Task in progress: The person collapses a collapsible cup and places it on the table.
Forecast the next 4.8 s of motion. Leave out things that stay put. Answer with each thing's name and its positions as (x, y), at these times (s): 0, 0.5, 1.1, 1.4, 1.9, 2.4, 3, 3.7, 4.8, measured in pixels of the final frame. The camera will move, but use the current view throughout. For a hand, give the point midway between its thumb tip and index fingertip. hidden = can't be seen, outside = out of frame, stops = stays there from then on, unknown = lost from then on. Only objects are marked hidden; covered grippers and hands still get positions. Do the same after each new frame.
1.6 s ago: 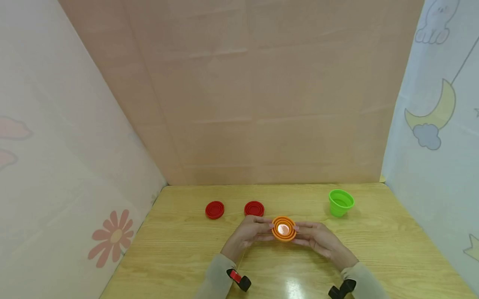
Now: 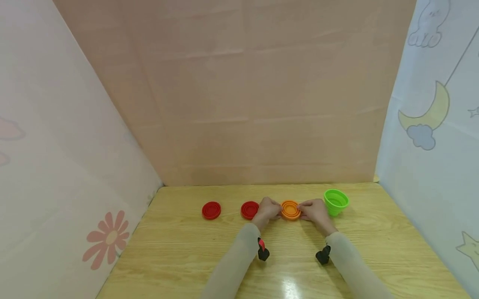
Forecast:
green collapsible cup: (336, 202) (336, 202) (336, 202) (336, 202) (336, 202) (336, 202) (336, 203) (322, 201) (284, 223)
left hand: (287, 211) (285, 214) (281, 209) (292, 201) (315, 198) (326, 204) (339, 207) (323, 206) (281, 227)
right hand: (303, 210) (304, 212) (307, 209) (321, 200) (355, 198) (354, 204) (345, 206) (333, 206) (293, 227)

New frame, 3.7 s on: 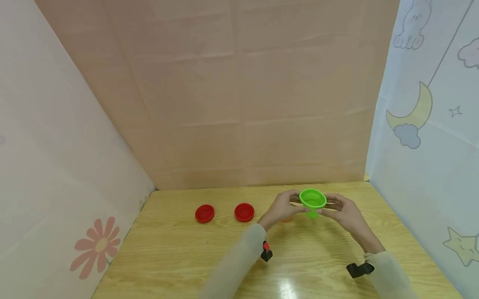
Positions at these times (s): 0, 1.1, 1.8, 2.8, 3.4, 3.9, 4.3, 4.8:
green collapsible cup: (313, 202) (275, 225) (266, 230) (266, 233) stops
left hand: (314, 206) (274, 228) (263, 233) (261, 227) (263, 234) stops
right hand: (325, 206) (286, 228) (275, 233) (277, 225) (277, 230) (278, 228) (278, 230) (276, 234)

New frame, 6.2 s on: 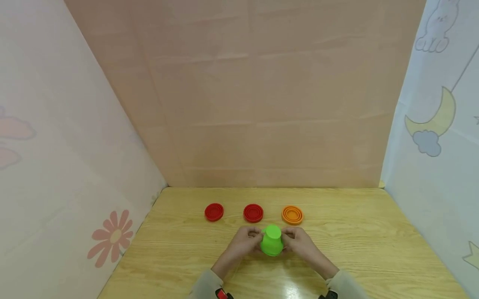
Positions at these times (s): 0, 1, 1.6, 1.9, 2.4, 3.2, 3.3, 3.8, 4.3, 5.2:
left hand: (268, 238) (271, 228) (271, 234) (271, 237) (268, 237) (272, 238) (272, 239) (277, 239) stops

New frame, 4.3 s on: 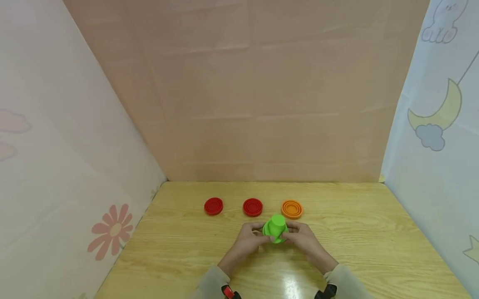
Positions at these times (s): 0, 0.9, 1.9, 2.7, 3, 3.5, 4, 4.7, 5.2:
green collapsible cup: (275, 229) (273, 231) (269, 230) (269, 239) (269, 238) (273, 234) stops
left hand: (277, 234) (274, 236) (267, 228) (268, 240) (268, 240) (270, 234) stops
right hand: (285, 233) (281, 236) (281, 228) (277, 234) (279, 238) (283, 233) (280, 234) (276, 239) (277, 240)

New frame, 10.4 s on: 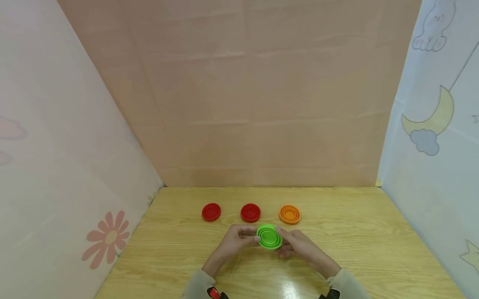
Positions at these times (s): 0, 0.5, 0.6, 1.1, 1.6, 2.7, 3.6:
green collapsible cup: (269, 237) (269, 238) (269, 239) (271, 242) (272, 241) (288, 224) (325, 214)
left hand: (266, 239) (266, 240) (266, 240) (268, 245) (266, 241) (284, 224) (322, 212)
right hand: (278, 239) (282, 238) (282, 239) (284, 243) (285, 242) (304, 226) (343, 215)

